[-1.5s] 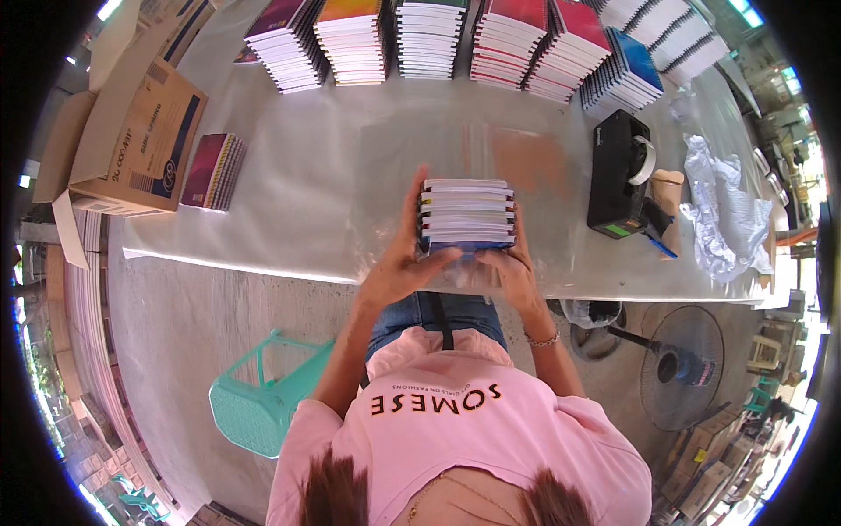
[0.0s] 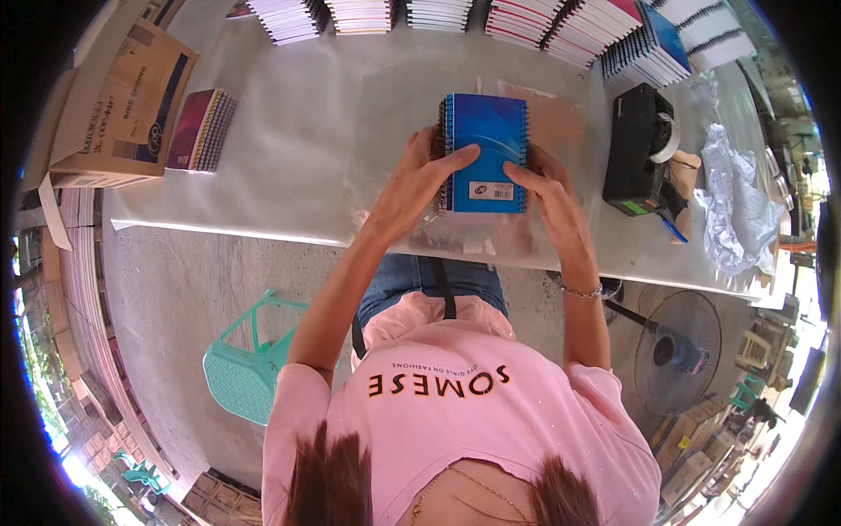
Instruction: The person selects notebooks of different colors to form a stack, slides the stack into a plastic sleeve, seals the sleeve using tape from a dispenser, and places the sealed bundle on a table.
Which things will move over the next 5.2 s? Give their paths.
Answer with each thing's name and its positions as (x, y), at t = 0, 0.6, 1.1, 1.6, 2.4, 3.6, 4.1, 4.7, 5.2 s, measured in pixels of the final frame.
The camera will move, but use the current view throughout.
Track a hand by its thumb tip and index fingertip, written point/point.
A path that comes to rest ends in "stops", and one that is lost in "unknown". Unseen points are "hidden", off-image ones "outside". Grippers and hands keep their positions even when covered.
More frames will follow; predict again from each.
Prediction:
left hand: (474, 144)/(453, 135) (474, 139)/(457, 132) (478, 140)/(454, 128) (406, 167)/(380, 135) (403, 190)/(366, 156) (407, 131)/(406, 120) (412, 114)/(419, 108) (423, 101)/(432, 86) (427, 101)/(413, 107)
right hand: (510, 165)/(502, 143) (509, 157)/(502, 145) (511, 158)/(508, 147) (544, 210)/(564, 187) (568, 214)/(590, 201) (556, 166)/(566, 165) (570, 149)/(573, 153) (552, 143)/(549, 115) (550, 134)/(547, 144)

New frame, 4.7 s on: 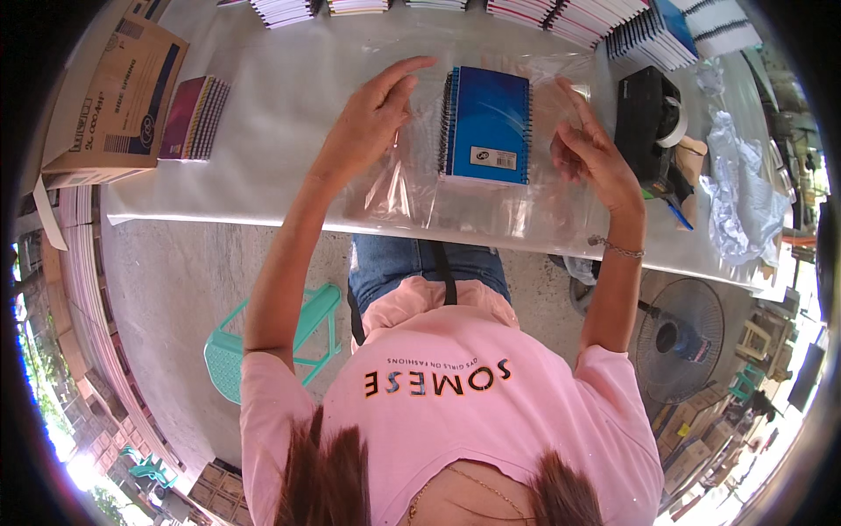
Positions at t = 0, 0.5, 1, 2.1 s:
left hand: (421, 79)/(431, 64) (426, 79)/(411, 86) (478, 90)/(465, 93) (490, 171)/(498, 88)
right hand: (557, 124)/(553, 95) (555, 114)/(551, 125) (519, 111)/(521, 118) (516, 114)/(521, 118)

